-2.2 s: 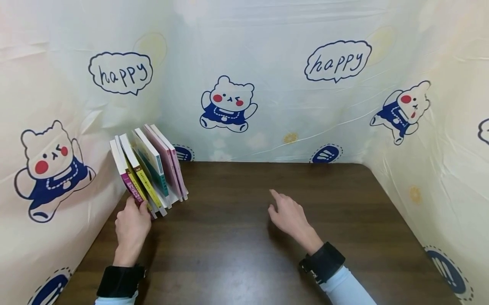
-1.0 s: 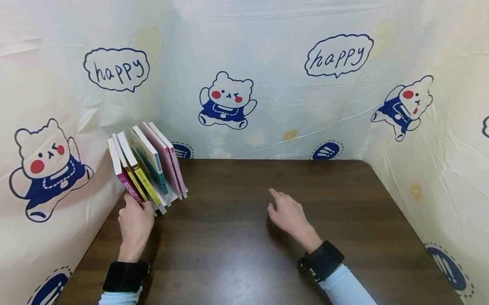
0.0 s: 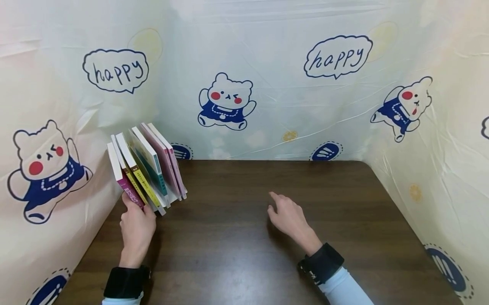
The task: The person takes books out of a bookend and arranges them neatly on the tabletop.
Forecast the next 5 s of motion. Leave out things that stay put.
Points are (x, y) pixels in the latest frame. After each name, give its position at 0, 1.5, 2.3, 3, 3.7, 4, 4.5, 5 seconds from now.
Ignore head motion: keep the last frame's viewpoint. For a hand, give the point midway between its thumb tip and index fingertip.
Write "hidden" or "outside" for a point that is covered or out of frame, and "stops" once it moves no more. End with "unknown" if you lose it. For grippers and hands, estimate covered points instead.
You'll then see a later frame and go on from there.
magenta paperback book: (127, 184) (129, 193) (131, 194) (130, 197) (129, 198) (129, 200) stops
left hand: (128, 196) (134, 206) (133, 200) (130, 202) (130, 207) (131, 211) (129, 214) (131, 219)

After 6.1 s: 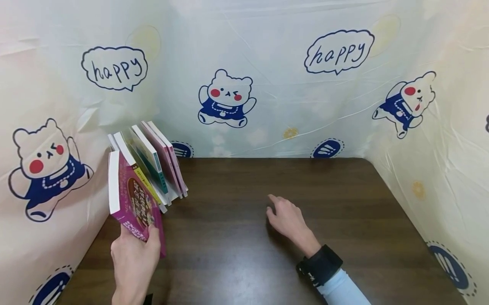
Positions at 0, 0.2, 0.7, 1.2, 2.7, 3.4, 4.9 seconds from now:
magenta paperback book: (136, 201) (139, 201) (147, 198) (159, 194) (190, 187) (201, 188) (220, 188)
left hand: (138, 220) (141, 221) (148, 219) (160, 216) (186, 203) (195, 203) (210, 197)
right hand: (261, 202) (261, 202) (261, 201) (262, 202) (261, 202) (258, 201) (249, 187)

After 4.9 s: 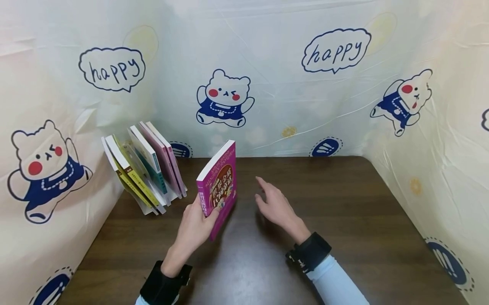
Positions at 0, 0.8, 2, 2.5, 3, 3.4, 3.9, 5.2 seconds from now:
magenta paperback book: (219, 188) (228, 189) (229, 191) (229, 190) (230, 191) (232, 192) (236, 191) (248, 197)
left hand: (209, 197) (215, 198) (212, 193) (208, 191) (203, 190) (203, 189) (205, 186) (216, 191)
right hand: (248, 187) (242, 179) (243, 181) (244, 182) (245, 182) (245, 185) (247, 187) (257, 194)

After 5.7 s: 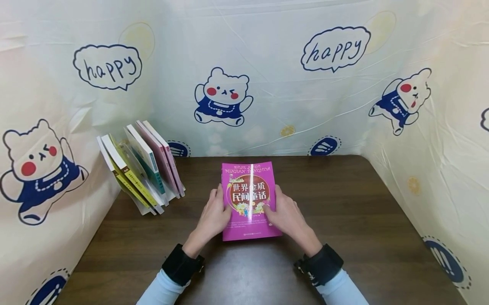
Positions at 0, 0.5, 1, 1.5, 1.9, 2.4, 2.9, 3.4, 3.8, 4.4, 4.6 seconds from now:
magenta paperback book: (250, 200) (253, 203) (255, 206) (258, 208) (259, 208) (258, 210) stops
left hand: (218, 193) (222, 195) (225, 198) (231, 206) stops
right hand: (260, 197) (263, 200) (265, 203) (268, 206) (269, 206) (268, 207) (268, 209) stops

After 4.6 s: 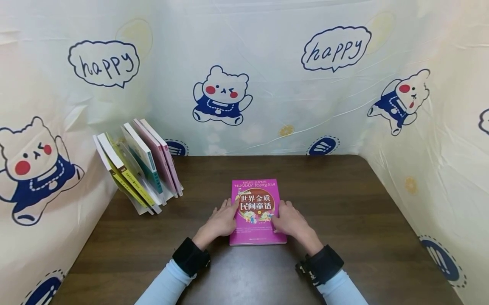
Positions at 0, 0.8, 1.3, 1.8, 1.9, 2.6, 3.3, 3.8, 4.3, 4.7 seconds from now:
left hand: (231, 210) (231, 209) (230, 211) (227, 213) (225, 213) (184, 198) (165, 201) (152, 207) (145, 212) (139, 212)

